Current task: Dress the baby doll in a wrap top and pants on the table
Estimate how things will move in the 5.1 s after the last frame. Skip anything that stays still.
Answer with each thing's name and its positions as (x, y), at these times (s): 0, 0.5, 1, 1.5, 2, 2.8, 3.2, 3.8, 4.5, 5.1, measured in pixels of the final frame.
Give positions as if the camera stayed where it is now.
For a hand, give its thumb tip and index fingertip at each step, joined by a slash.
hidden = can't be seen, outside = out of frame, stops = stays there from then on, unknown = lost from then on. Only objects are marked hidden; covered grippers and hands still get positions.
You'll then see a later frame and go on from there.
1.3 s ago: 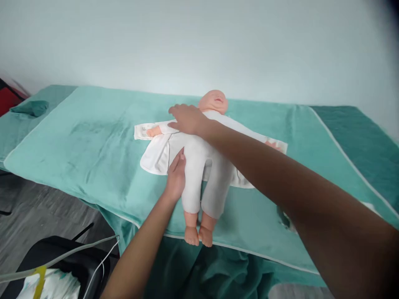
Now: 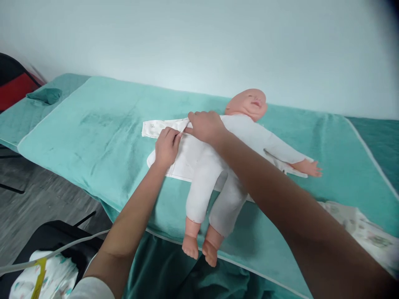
baby doll: (223, 154) (228, 145) (214, 136) (218, 137) (221, 141) (213, 128) (208, 123) (197, 130) (204, 141) (204, 141)
white printed wrap top: (188, 155) (186, 152) (234, 177) (239, 176) (238, 166) (236, 164) (236, 165) (247, 165) (231, 152) (219, 144)
left hand: (179, 133)/(180, 137) (173, 134)/(172, 135) (190, 116)/(188, 120) (227, 138)/(224, 142) (197, 170)/(192, 178) (248, 137)/(261, 126) (241, 128)/(257, 128) (241, 130)/(246, 127) unknown
right hand: (185, 127)/(190, 122) (266, 139)/(263, 138) (238, 144)/(238, 132) (229, 149)/(225, 131) (270, 140)/(267, 135) (314, 136)/(307, 130) (277, 143)/(282, 142) (324, 133)/(285, 135) (252, 180)/(237, 146) (259, 157)/(252, 150)

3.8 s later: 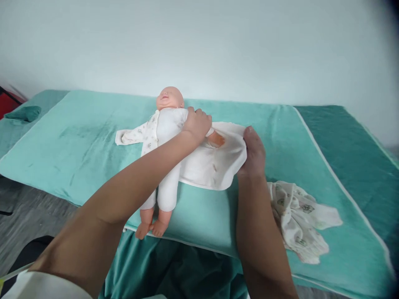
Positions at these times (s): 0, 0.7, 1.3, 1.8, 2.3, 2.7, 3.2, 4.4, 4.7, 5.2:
baby doll: (168, 133) (172, 143) (172, 143) (172, 143) (172, 143) (172, 143) (172, 144) (177, 129) stops
white printed wrap top: (199, 159) (189, 150) (181, 144) (174, 143) (179, 140) (169, 143) (170, 144) (179, 127) stops
white printed baby pants: (300, 218) (300, 218) (300, 218) (300, 218) (300, 218) (300, 218) (300, 218) (300, 218) (300, 218) (217, 222)
right hand: (248, 128)/(229, 131) (193, 172)/(185, 145) (200, 152)/(198, 147) (210, 141)/(212, 140) (187, 162)/(192, 152) (185, 174)/(186, 174) (193, 142)/(196, 143) (221, 190)/(229, 176) (268, 239)/(274, 232) (222, 206)/(231, 212)

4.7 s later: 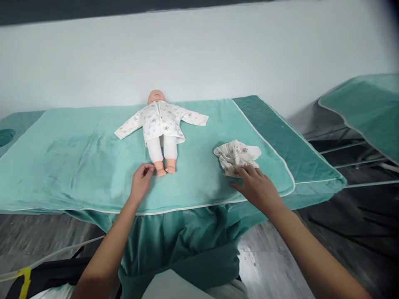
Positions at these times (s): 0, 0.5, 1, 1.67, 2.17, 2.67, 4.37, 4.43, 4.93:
white printed baby pants: (237, 156) (197, 166) (127, 144) (136, 167) (116, 167) (135, 184) (142, 164) (140, 162) (155, 169)
left hand: (154, 167)/(155, 168) (182, 177)/(176, 152) (79, 127)/(68, 119) (129, 149)/(127, 152) (85, 126)/(92, 128) (124, 160)/(127, 142) (126, 136)/(140, 129) (130, 136)/(145, 133) (162, 151)/(162, 150)
right hand: (234, 180)/(236, 174) (192, 141)/(197, 143) (144, 96)/(145, 93) (111, 129)/(125, 135) unknown

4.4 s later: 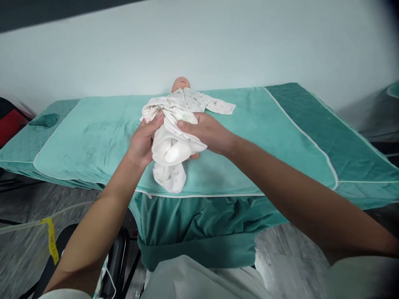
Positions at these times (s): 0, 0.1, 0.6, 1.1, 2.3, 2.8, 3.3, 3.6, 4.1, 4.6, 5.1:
white printed baby pants: (171, 141) (170, 139) (182, 149) (190, 162) (191, 141) (192, 140) (188, 138) (184, 138) stops
left hand: (166, 108)/(175, 106) (170, 108)/(180, 109) (195, 127)/(192, 130) (195, 150)/(195, 152) (200, 119)/(197, 118) (189, 119)/(187, 120) (186, 120)/(185, 122) (181, 118)/(183, 123) (178, 121)/(178, 126) (190, 127)/(187, 127) (179, 120)/(179, 126)
right hand: (175, 120)/(174, 134) (176, 126)/(176, 138) (187, 137)/(183, 134) (199, 154)/(196, 150) (208, 119)/(203, 123) (204, 116)/(207, 119) (196, 120)/(196, 117) (180, 123)/(187, 122) (181, 132)/(185, 128) (182, 114)/(187, 121) (180, 127)/(184, 128)

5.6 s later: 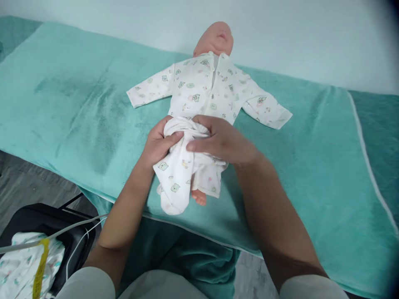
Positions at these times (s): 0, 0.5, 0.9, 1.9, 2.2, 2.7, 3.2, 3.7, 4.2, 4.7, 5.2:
white printed baby pants: (186, 162) (196, 163) (188, 162) (190, 157) (197, 160) (199, 185) (190, 190) (191, 189) (189, 179) (187, 164) (187, 165)
left hand: (186, 131)/(182, 129) (196, 150)/(187, 140) (181, 128)/(171, 129) unknown
right hand: (182, 149)/(190, 139) (191, 130)/(206, 132) (185, 167)/(188, 149) (189, 148)/(186, 138) (189, 145)/(191, 136) (192, 166)/(192, 161) (193, 169)/(199, 166) (190, 169)/(197, 165) (180, 176)/(188, 165) (184, 155)/(186, 155) (189, 150)/(193, 151)

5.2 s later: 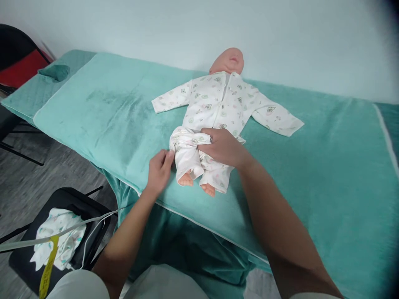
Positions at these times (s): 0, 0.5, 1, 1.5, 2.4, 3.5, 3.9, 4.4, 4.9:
white printed wrap top: (219, 102) (219, 102) (219, 102) (219, 102) (258, 115) (273, 111) stops
white printed baby pants: (198, 158) (199, 158) (198, 158) (204, 159) (204, 159) (206, 158) (205, 159) (206, 157) (209, 158)
left hand: (174, 148)/(172, 162) (179, 159)/(176, 171) (174, 147)/(170, 158) (196, 129)/(196, 121) (161, 119)/(156, 119) (185, 144)/(181, 144) (181, 134)/(176, 145) (189, 144)/(189, 141) (211, 136)/(204, 139)
right hand: (201, 145)/(204, 146) (203, 148)/(208, 147) (199, 150)/(204, 148) (216, 128)/(229, 125) (265, 127)/(272, 130) (226, 132)/(233, 142) (218, 143)/(230, 143) (223, 125)/(225, 128) (225, 126)/(230, 130)

